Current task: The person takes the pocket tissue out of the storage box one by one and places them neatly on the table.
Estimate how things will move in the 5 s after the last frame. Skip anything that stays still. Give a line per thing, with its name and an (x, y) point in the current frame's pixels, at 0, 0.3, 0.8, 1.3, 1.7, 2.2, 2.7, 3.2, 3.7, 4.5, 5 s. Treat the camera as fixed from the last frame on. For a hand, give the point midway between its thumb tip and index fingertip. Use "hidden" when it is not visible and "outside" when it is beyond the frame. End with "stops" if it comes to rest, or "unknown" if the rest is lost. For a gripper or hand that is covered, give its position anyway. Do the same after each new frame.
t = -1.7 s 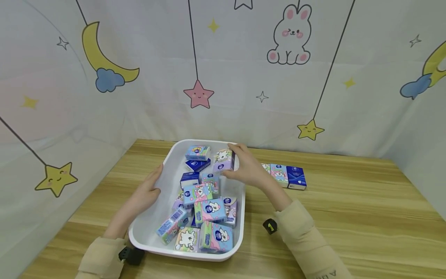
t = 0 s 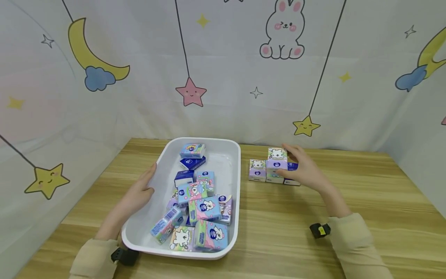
purple tissue pack with white cartoon animal: (277, 159) (287, 160) (300, 164) (308, 167) (313, 171) (311, 172) stops
right hand: (275, 157) (283, 158) (296, 163) (304, 167) (308, 169) (306, 171) (305, 173) (305, 173) (304, 170) (301, 161) (277, 153)

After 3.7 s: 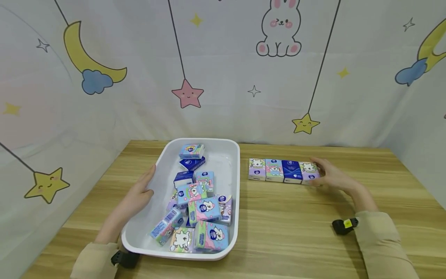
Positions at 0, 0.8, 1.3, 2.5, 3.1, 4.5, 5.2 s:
right hand: (303, 168) (300, 158) (276, 152) (226, 148) (213, 147) (182, 154) (185, 154)

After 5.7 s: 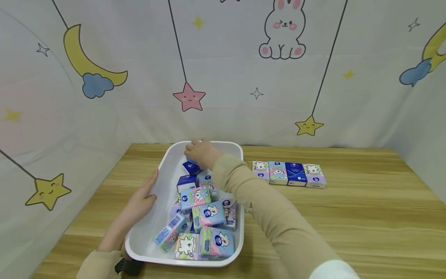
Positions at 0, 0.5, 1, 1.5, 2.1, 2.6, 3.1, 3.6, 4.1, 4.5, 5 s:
light blue tissue pack with rainbow print: (192, 156) (200, 162) (205, 162) (215, 160) (235, 163) (253, 164) (277, 163) (293, 165) (316, 165) (328, 166) (334, 171)
right hand: (190, 159) (196, 162) (199, 162) (208, 159) (227, 161) (244, 162) (268, 162) (284, 164) (306, 164) (315, 165) (321, 169)

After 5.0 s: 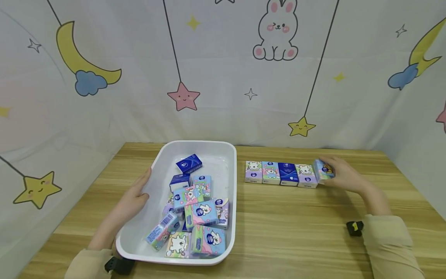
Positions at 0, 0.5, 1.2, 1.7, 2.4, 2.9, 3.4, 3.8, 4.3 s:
right hand: (313, 169) (314, 173) (312, 174) (308, 172) (288, 161) (269, 161) (245, 163) (221, 167) (208, 177)

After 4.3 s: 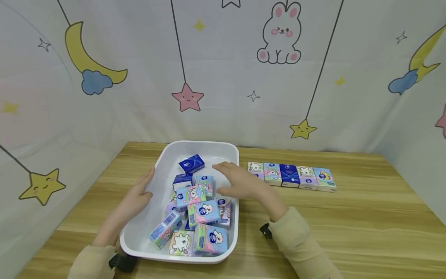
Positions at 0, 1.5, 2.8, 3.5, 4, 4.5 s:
blue and pink cartoon tissue pack: (204, 185) (203, 184) (206, 180) (213, 176) (222, 174) (236, 172)
right hand: (211, 177) (201, 184) (204, 179) (211, 175) (220, 173) (233, 171)

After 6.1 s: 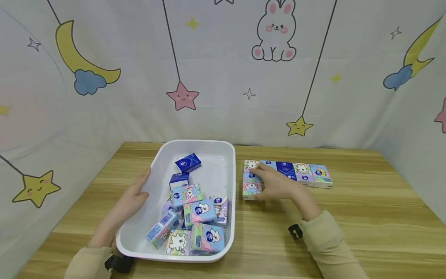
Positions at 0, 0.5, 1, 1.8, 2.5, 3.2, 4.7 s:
right hand: (246, 183) (246, 186) (247, 187) (247, 188) (245, 183) (229, 172) (196, 165)

